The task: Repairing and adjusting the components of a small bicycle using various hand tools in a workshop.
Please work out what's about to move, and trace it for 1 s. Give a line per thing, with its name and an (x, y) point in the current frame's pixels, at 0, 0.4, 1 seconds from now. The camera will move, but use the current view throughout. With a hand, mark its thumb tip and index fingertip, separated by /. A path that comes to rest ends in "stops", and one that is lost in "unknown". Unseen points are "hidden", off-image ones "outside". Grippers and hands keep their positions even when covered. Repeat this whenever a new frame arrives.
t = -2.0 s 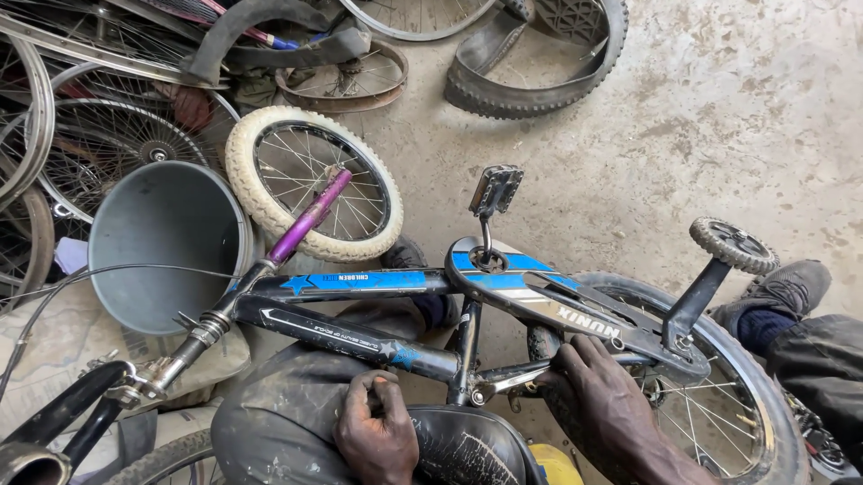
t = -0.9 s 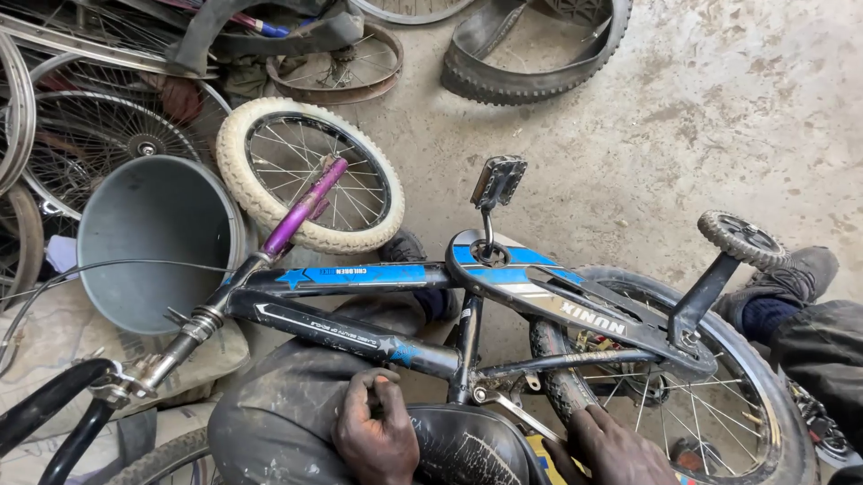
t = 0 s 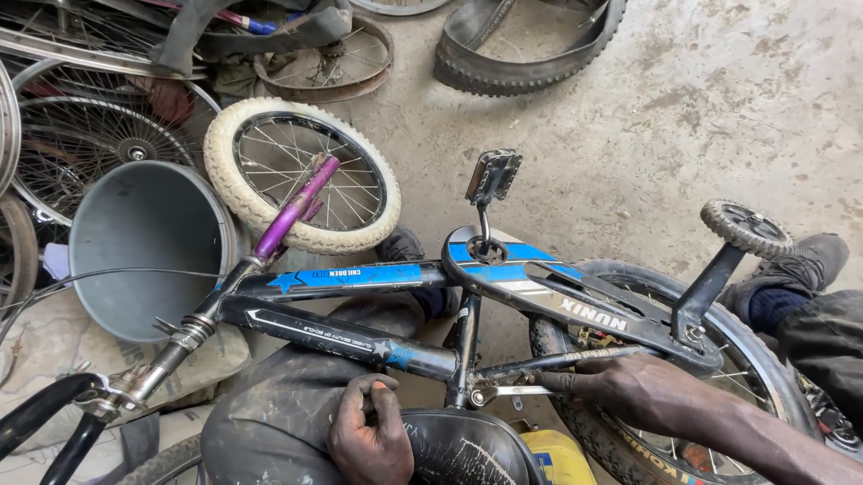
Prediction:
silver wrench: (519, 391) (522, 404) (540, 391)
right hand: (590, 394)/(528, 381) (576, 445)/(539, 392) (608, 441)/(565, 378)

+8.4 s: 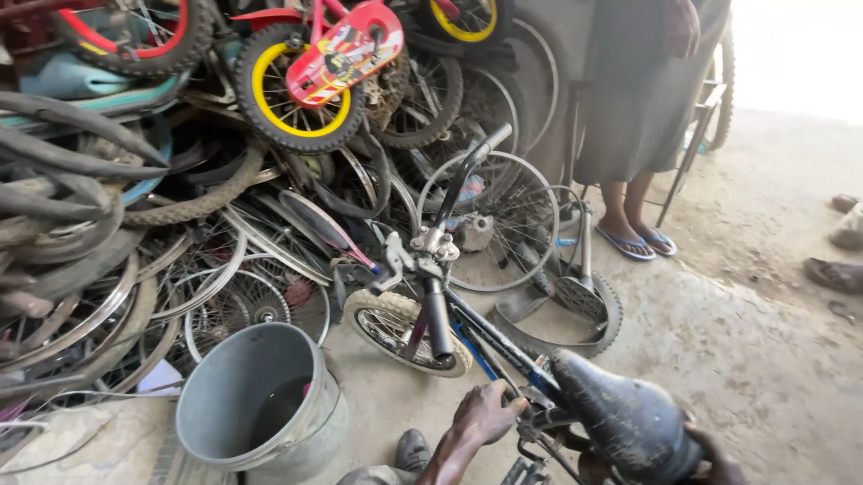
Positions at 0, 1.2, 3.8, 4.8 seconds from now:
small blue and black child's bicycle: (519, 370) (651, 409) outside outside
left hand: (521, 403)/(506, 406) (494, 369)/(486, 353) outside outside
right hand: (723, 439)/(685, 456) (803, 407)/(744, 379) outside outside

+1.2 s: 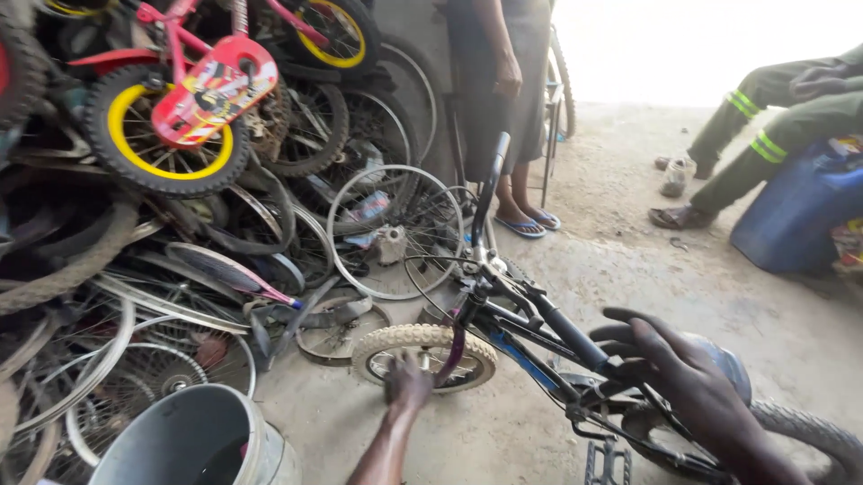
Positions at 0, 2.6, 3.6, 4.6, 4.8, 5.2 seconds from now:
small blue and black child's bicycle: (553, 364) (706, 394) (766, 437) (740, 422) (752, 421) (776, 428)
left hand: (422, 372)/(411, 360) outside (617, 429)/(598, 419) (570, 237)/(567, 243) (585, 236)/(594, 241) (635, 238)/(644, 242)
right hand: (641, 326)/(604, 317) outside outside outside outside outside

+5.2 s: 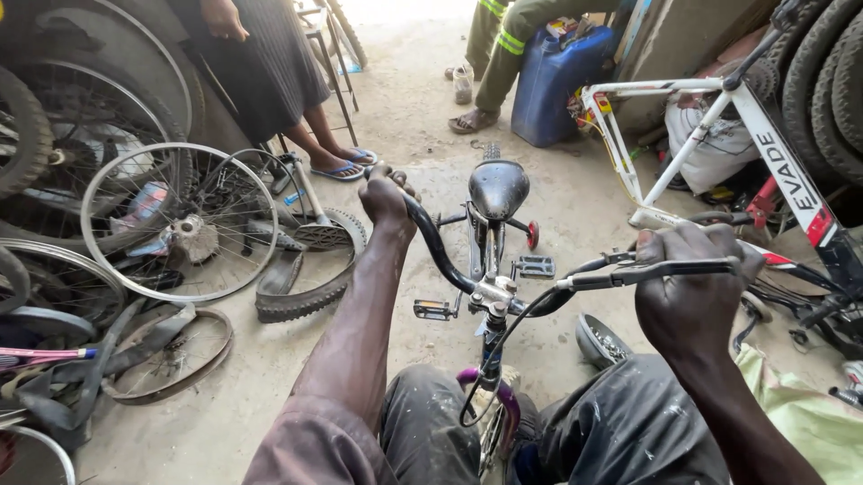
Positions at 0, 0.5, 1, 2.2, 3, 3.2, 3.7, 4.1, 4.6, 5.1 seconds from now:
small blue and black child's bicycle: (494, 303) (499, 307) (496, 309) (507, 315) (505, 291) (503, 290) (499, 289) (499, 289) (500, 306) (504, 306)
left hand: (380, 166)/(387, 168) (398, 164)/(404, 167) (398, 166)/(406, 168) (352, 208)/(351, 211) (365, 174)/(366, 173) (368, 165)/(369, 173) (410, 403)/(404, 415) (455, 468)/(443, 464) (470, 483)/outside (461, 480)/(445, 474)
right hand: (649, 236)/(646, 246) (655, 262)/(658, 267) (640, 270)/(648, 275) (650, 198)/(648, 234) (652, 177)/(638, 199) (648, 169)/(639, 187) (629, 244)/(665, 190) (566, 405)/(560, 402) (492, 283)/(511, 255) (496, 285)/(506, 278)

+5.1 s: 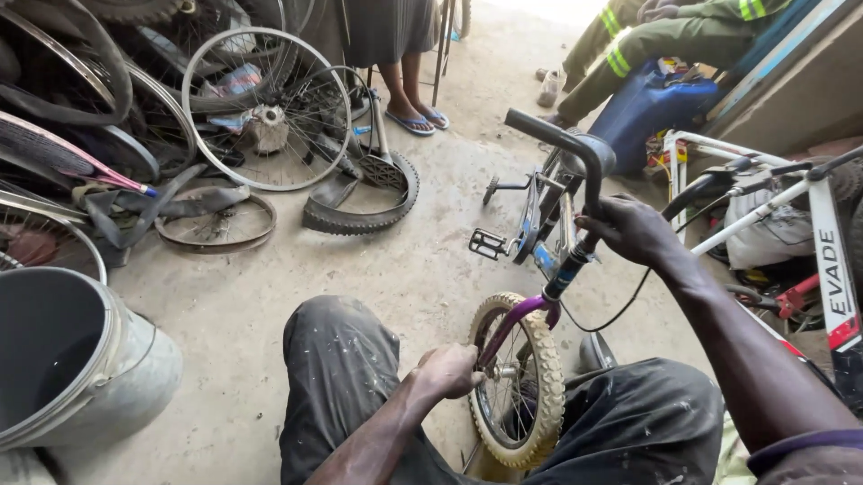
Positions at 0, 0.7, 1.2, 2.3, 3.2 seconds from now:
small blue and black child's bicycle: (560, 263) (550, 258) (552, 259) (548, 249) (550, 247)
left hand: (481, 377)/(466, 370) (488, 381)/(471, 368) (488, 378)/(480, 358) (496, 382)/(479, 375) (502, 379)/(488, 367)
right hand: (583, 223)/(591, 223) (551, 200)/(571, 208) (574, 204)/(587, 213) (568, 191)/(581, 198) (573, 189)/(584, 195)

